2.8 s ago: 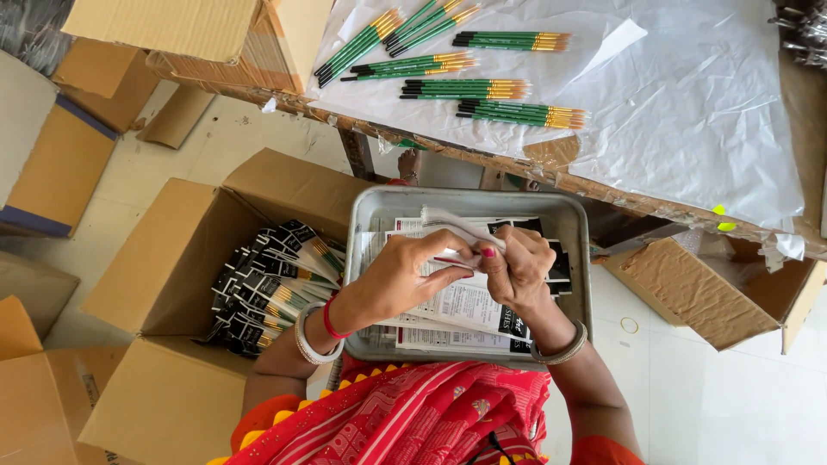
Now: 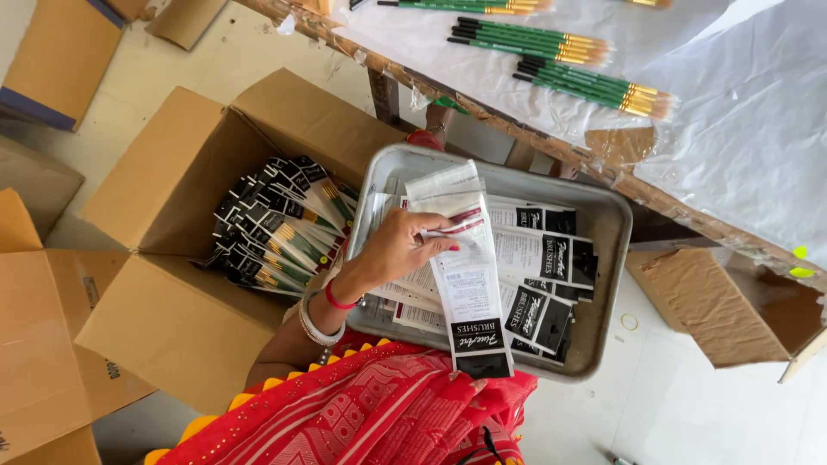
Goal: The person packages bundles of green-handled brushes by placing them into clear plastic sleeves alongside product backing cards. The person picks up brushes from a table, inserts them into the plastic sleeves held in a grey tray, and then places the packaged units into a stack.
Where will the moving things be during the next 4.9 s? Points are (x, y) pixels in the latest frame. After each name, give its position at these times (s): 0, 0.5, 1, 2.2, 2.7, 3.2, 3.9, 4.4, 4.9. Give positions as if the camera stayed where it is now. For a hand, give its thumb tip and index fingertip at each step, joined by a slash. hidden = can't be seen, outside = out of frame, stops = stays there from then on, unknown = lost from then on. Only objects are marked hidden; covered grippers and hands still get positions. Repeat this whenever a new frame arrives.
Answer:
bundle of green brushes: (594, 88) (594, 88) (553, 104) (675, 251) (566, 246) hidden hidden hidden hidden
clear sleeve with printed card: (463, 269) (471, 277) (472, 281) (507, 273) (508, 272) (522, 247) (554, 297) hidden hidden
clear sleeve with printed card: hidden hidden hidden hidden hidden hidden (377, 196) (473, 278) (460, 263)
left hand: (455, 246)/(454, 230) (458, 262)/(459, 247) (460, 261)/(461, 247) (503, 264)/(529, 251) (512, 264)/(529, 244) (518, 284)/(505, 270) (375, 194)/(374, 160) (467, 278)/(484, 247) (471, 308)/(473, 290)
right hand: (706, 191)/(720, 145) (643, 114)/(658, 78) (553, 123)/(564, 96) (623, 244)/(593, 259) (563, 250)/(555, 204) (495, 295)/(510, 258) (559, 349)/(549, 321) (483, 297)/(497, 248) (487, 251)/(488, 264)

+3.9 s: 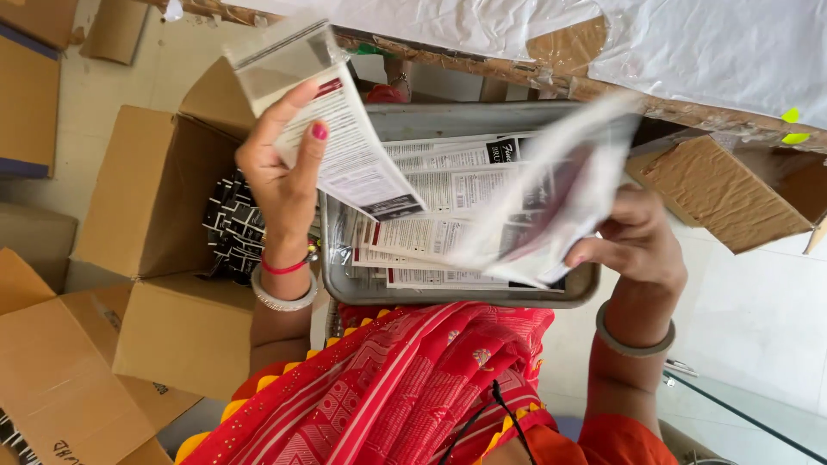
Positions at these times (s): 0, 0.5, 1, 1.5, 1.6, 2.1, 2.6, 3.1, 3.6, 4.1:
bundle of green brushes: outside outside outside outside outside outside (718, 5) (580, 78) hidden hidden
clear sleeve with printed card: (329, 129) (452, 195) (438, 184) (440, 184) (441, 181) (434, 137) (489, 103) (484, 108) (485, 124) (476, 199)
left hand: (326, 127)/(315, 88) (446, 196)/(457, 158) (460, 231)/(458, 210) (447, 235)/(451, 225) (448, 232)/(451, 221) (450, 195)/(451, 160) (492, 164)/(487, 143) (492, 160)/(476, 149) (482, 177)/(461, 166) (484, 183)/(466, 173)
right hand: (563, 254)/(548, 227) (464, 211)/(473, 157) (462, 162)/(469, 180) outside outside outside/(580, 20) (591, 20)/(580, 74) (587, 6)/(559, 46) (554, 196)/(576, 155) (460, 253)/(504, 211)

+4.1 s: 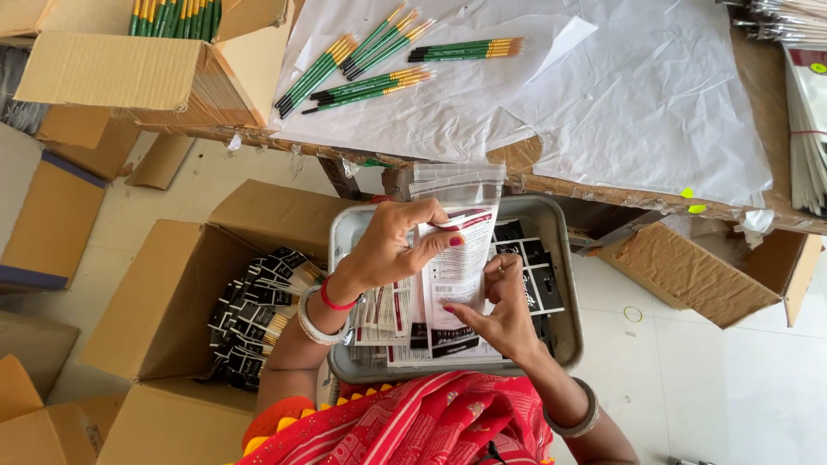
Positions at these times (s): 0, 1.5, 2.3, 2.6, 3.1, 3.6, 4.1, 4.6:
bundle of green brushes: (368, 89) (368, 89) (368, 89) (368, 89) (368, 89) (378, 89) (494, 45) (667, 204)
clear sleeve with printed card: hidden (437, 236) (467, 276) (455, 289) (455, 288) (442, 266) (427, 251) (473, 179)
left hand: (458, 241)/(445, 235) (436, 255)/(436, 222) (468, 284)/(471, 256) (458, 309)/(457, 289) (444, 293)/(449, 287) (427, 272)/(431, 264) (437, 270)/(440, 264) (492, 230)/(508, 204)
right hand: (448, 308)/(482, 272) (450, 283)/(454, 252) (495, 251)/(487, 255) (467, 253)/(470, 273) (389, 101)/(385, 71) (359, 102)/(361, 87) (462, 49)/(472, 81) (622, 183)/(579, 207)

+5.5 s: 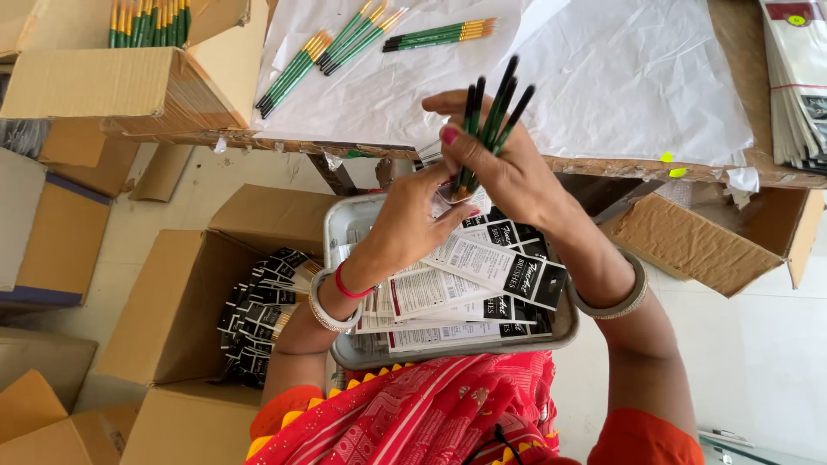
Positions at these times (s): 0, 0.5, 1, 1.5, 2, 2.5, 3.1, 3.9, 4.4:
clear sleeve with printed card: (455, 191) (445, 212) (444, 147) (445, 256) (436, 261) (421, 235) (558, 257) hidden hidden
clear sleeve with printed card: hidden hidden hidden hidden hidden hidden (325, 223) (250, 240) (406, 242)
left hand: (477, 211)/(464, 179) (464, 200)/(453, 175) (459, 228)/(469, 159) (453, 225)/(447, 176) (402, 228)/(401, 196) (416, 245)/(427, 242) (359, 253)/(347, 241) (289, 255)/(278, 247) (413, 244)/(408, 217)
right hand: (462, 124)/(447, 121) (450, 158)/(433, 134) (445, 232)/(450, 176) (452, 294)/(448, 275) (446, 280)/(458, 249) (426, 290)/(451, 240) (495, 251)/(517, 244) (458, 250)/(439, 238) (425, 305)/(433, 291)

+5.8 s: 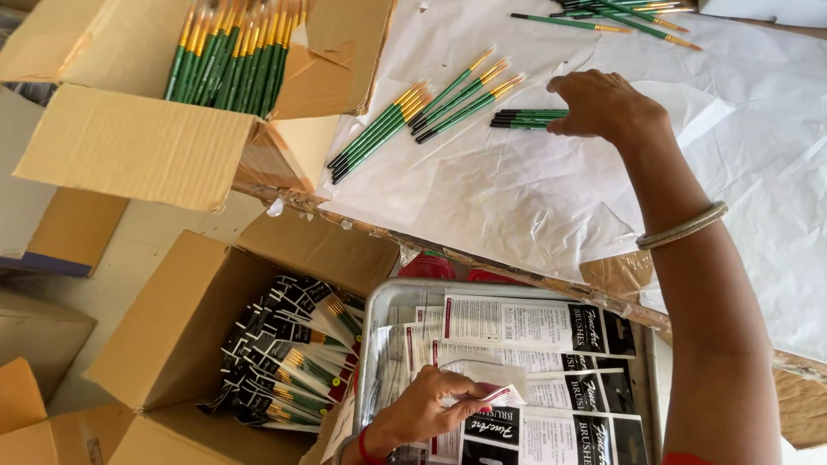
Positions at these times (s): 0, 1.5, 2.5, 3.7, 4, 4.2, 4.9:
clear sleeve with printed card: (491, 403) (539, 415) (579, 462) hidden hidden hidden hidden
left hand: (487, 407)/(493, 398) (576, 444)/(573, 416) outside outside outside outside outside
right hand: (555, 131)/(555, 94) (605, 405)/(598, 425) outside/(582, 406) outside outside outside outside

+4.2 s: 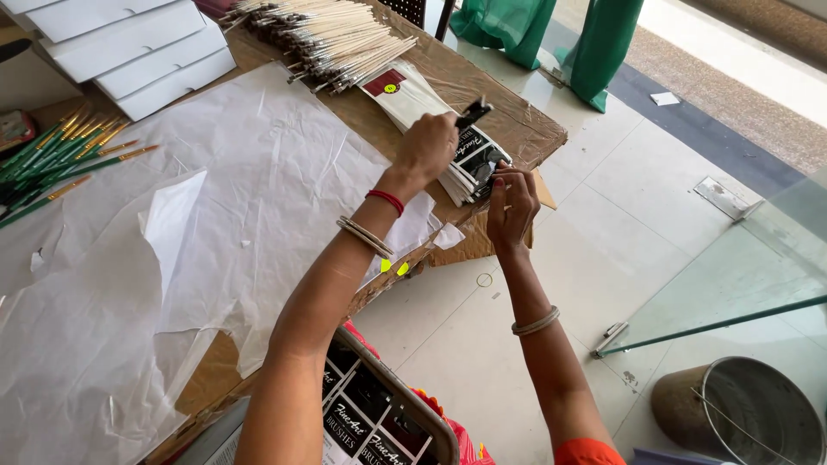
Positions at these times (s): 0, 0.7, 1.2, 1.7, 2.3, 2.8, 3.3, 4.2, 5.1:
bundle of green brushes: (3, 340) (3, 340) (3, 340) (3, 340) (3, 340) (51, 302) (59, 275) hidden hidden
clear sleeve with printed card: (433, 114) (498, 158) (323, 289) outside outside outside (233, 463) outside outside
left hand: (455, 127)/(451, 133) (471, 158)/(477, 143) (223, 415)/(214, 392) outside/(155, 461) outside/(253, 459) outside/(226, 453) (225, 457)/(206, 430) outside outside
right hand: (499, 178)/(495, 173) (406, 173)/(413, 161) (329, 299)/(339, 256) outside/(240, 439) (61, 378)/(45, 368) (68, 300)/(41, 297) (39, 291)/(118, 301) outside (298, 434)/(274, 412)

